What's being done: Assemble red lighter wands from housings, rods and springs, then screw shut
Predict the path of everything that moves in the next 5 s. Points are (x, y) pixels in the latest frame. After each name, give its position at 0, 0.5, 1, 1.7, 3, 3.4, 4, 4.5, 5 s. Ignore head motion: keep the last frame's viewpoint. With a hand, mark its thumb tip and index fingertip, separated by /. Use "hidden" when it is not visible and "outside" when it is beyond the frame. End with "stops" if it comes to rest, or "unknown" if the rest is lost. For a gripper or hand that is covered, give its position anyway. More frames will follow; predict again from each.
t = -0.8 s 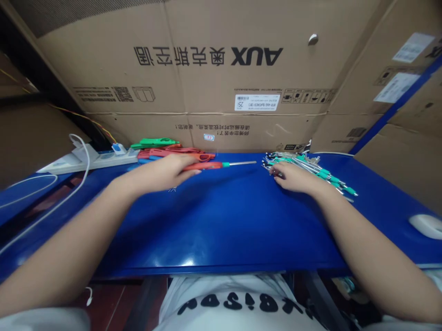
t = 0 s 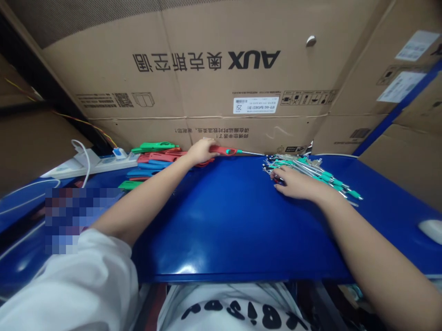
red housing half: hidden hidden hidden hidden (234, 196) (237, 200) (237, 206) (238, 205) (234, 203)
left hand: (219, 154)/(219, 148) (216, 157)/(218, 157) (214, 162)/(214, 155) (203, 163)/(205, 157) (223, 201)/(223, 190) (222, 202)/(225, 190) (223, 222)/(226, 203) (222, 211)/(227, 205) (218, 207)/(221, 202)
right hand: (277, 185)/(273, 182) (282, 184)/(276, 182) (287, 181)/(281, 179) (270, 175)/(268, 174) (249, 205)/(254, 209) (247, 200)/(246, 197) (259, 188)/(255, 187) (311, 172)/(309, 171) (307, 163)/(306, 160)

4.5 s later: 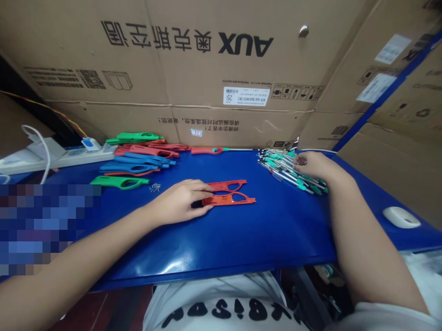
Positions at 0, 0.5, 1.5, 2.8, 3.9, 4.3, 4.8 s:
red housing half: (228, 200) (224, 198) (214, 196) (218, 194) (218, 197) stops
metal rod with green collar and wires: hidden (294, 148) (239, 173) (247, 191) (243, 194) stops
left hand: (211, 207)/(216, 200) (207, 203)/(210, 198) (209, 189)/(204, 170) (211, 197)/(214, 194) (211, 195)/(214, 197) (209, 199)/(203, 205) (205, 208)/(212, 203)
right hand: (296, 167)/(295, 166) (293, 157)/(293, 155) (244, 177)/(242, 175) (248, 191)/(246, 193) (247, 192)/(252, 200) stops

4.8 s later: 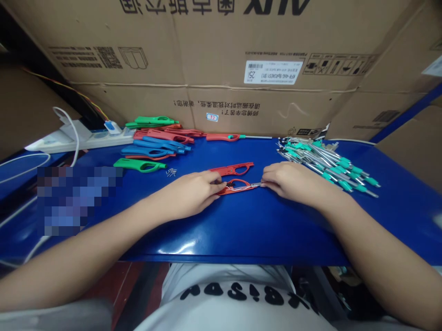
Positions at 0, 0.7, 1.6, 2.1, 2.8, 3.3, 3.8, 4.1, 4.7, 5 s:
left hand: (219, 195)/(226, 191) (224, 203)/(237, 192) (229, 197)/(233, 190) (224, 199)/(228, 195) (225, 199)/(228, 195) (230, 201)/(236, 200) (229, 202)/(233, 202) (229, 202)/(232, 203) stops
right hand: (264, 183)/(269, 191) (263, 186)/(266, 191) (248, 195)/(246, 191) (246, 195)/(244, 192) (245, 200)/(252, 200) (247, 198)/(245, 195) (246, 195)/(243, 196) (246, 194)/(245, 195) (249, 199)/(245, 200) (248, 201)/(244, 198)

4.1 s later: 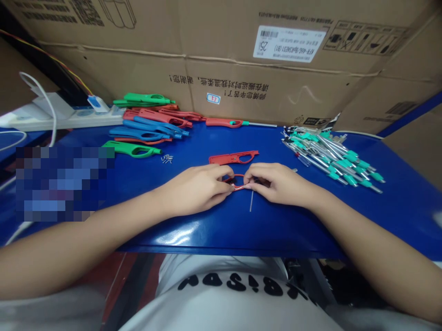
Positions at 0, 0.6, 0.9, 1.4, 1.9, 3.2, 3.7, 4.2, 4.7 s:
small green trigger: hidden hidden hidden hidden hidden (272, 160) (271, 166) stops
left hand: (230, 193)/(232, 194) (231, 194)/(233, 193) (232, 195)/(231, 196) (232, 195)/(230, 197) (231, 194)/(231, 193) (219, 189)/(238, 181) (230, 194)/(232, 185) (227, 191)/(229, 188) (226, 189)/(233, 177)
right hand: (248, 185)/(247, 187) (250, 190)/(247, 191) (249, 192)/(245, 189) (248, 194)/(243, 190) (249, 191)/(241, 188) (273, 154)/(282, 165) (276, 164)/(268, 163) (273, 167)/(274, 170) (267, 165)/(270, 169)

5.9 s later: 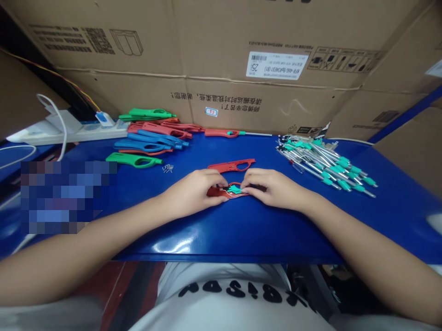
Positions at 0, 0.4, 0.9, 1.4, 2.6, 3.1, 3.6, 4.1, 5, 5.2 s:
clear plastic gas tank: hidden hidden hidden hidden hidden hidden (245, 165) (223, 176) stops
left hand: (225, 198)/(229, 190) (226, 199)/(229, 190) (226, 200)/(229, 192) (228, 200)/(229, 192) (225, 198)/(235, 183) (222, 199)/(228, 191) (233, 197)/(235, 181) (231, 171)/(230, 180) (230, 174)/(231, 183) (232, 180)/(235, 181)
right hand: (243, 191)/(242, 193) (245, 190)/(245, 193) (243, 193)/(244, 197) (245, 194)/(245, 199) (294, 157)/(294, 158) (298, 156)/(299, 156) (244, 175)/(247, 174) (239, 200)/(229, 191) (240, 187)/(242, 186) (241, 183)/(244, 180)

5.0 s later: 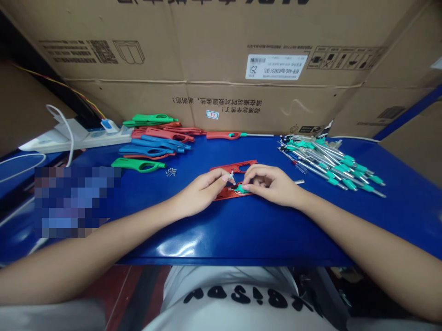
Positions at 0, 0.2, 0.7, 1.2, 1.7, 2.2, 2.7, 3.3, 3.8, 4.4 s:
left hand: (233, 176)/(234, 185) (234, 182)/(238, 183) (235, 186)/(232, 183) (237, 187)/(235, 185) (236, 186)/(235, 185) (237, 187)/(236, 186) stops
right hand: (243, 189)/(245, 188) (244, 185)/(247, 182) (242, 187)/(244, 185) (243, 185)/(240, 185) (245, 184)/(241, 185) (243, 183)/(241, 185) (241, 184)/(240, 186) (240, 184)/(241, 188) (241, 179)/(244, 183) (241, 183)/(244, 187)

